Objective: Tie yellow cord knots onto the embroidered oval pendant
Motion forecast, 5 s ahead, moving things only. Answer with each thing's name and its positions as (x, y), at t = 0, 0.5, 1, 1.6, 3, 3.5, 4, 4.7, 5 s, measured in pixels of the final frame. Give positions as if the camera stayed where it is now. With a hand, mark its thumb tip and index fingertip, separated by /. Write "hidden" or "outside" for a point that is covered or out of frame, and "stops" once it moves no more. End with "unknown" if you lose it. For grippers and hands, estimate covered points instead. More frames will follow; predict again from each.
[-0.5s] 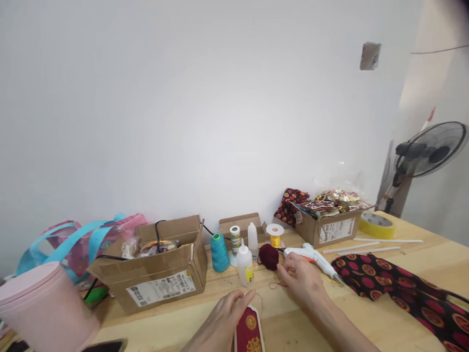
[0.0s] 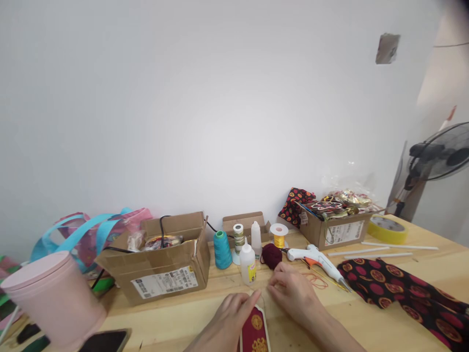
thin orange-yellow cord: (314, 280) (317, 283) (266, 281) (258, 305) (310, 295) (284, 307) (293, 291) (299, 247) (305, 253)
left hand: outside/(261, 290) outside/(259, 292) (254, 314)/(256, 282) (252, 299)/(257, 307) (250, 308)/(253, 318) (236, 293)/(239, 303) (241, 295)/(250, 298) (235, 291)/(242, 290) (236, 291)/(241, 291)
right hand: (276, 283)/(272, 289) (280, 288)/(275, 285) (271, 279)/(276, 287) (261, 305)/(261, 308) (259, 311)/(250, 286) (287, 264)/(281, 261) (308, 244)/(306, 240) (367, 205)/(361, 197) (373, 223)/(367, 216)

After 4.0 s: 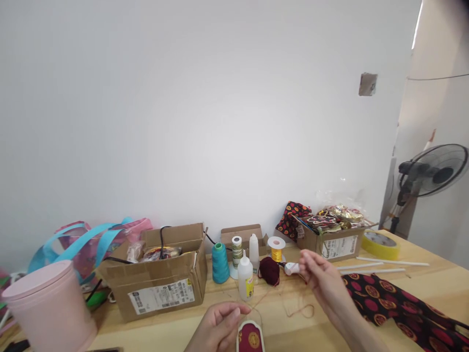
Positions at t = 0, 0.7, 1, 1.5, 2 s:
thin orange-yellow cord: (289, 303) (295, 259) (301, 265) (337, 304) (343, 309)
left hand: (240, 307)/(248, 311) (234, 303)/(240, 303) (235, 303)/(240, 305) (232, 300)/(236, 300) (226, 297)/(232, 296)
right hand: (303, 256)/(302, 252) (354, 220)/(349, 213) (362, 236)/(357, 230) (358, 243)/(353, 234) (364, 261)/(358, 258)

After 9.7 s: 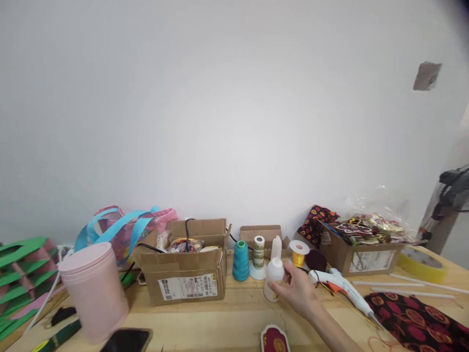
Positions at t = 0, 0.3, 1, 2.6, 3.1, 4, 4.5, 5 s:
glue bottle with yellow label: (274, 279) (302, 266) (293, 262) stops
gold thread spool with white base: (259, 255) (259, 255) (259, 255) (276, 277) (272, 262) (262, 254) stops
right hand: (275, 279)/(278, 275) (299, 268)/(306, 271) (283, 296)/(277, 293) (290, 274)/(282, 254) (277, 257)/(275, 244) (265, 273)/(258, 268) (291, 273)/(288, 274) (273, 317)/(262, 292)

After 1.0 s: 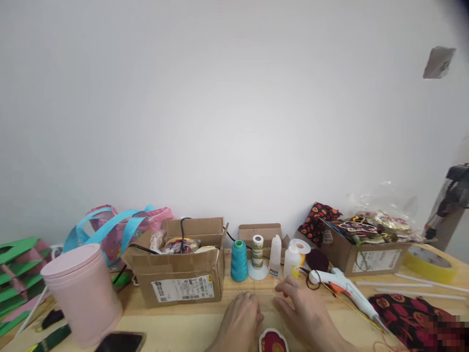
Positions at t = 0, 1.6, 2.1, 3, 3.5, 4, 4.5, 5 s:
gold thread spool with white base: (257, 255) (274, 279) (270, 262) (260, 253) stops
left hand: (255, 312)/(260, 316) (262, 311)/(265, 307) unknown
right hand: (282, 298)/(275, 294) (289, 277)/(281, 256) (275, 257)/(273, 244) (262, 274)/(256, 269) (290, 274)/(288, 274) (271, 321)/(260, 295) (287, 286)/(278, 283) (292, 277)/(287, 276)

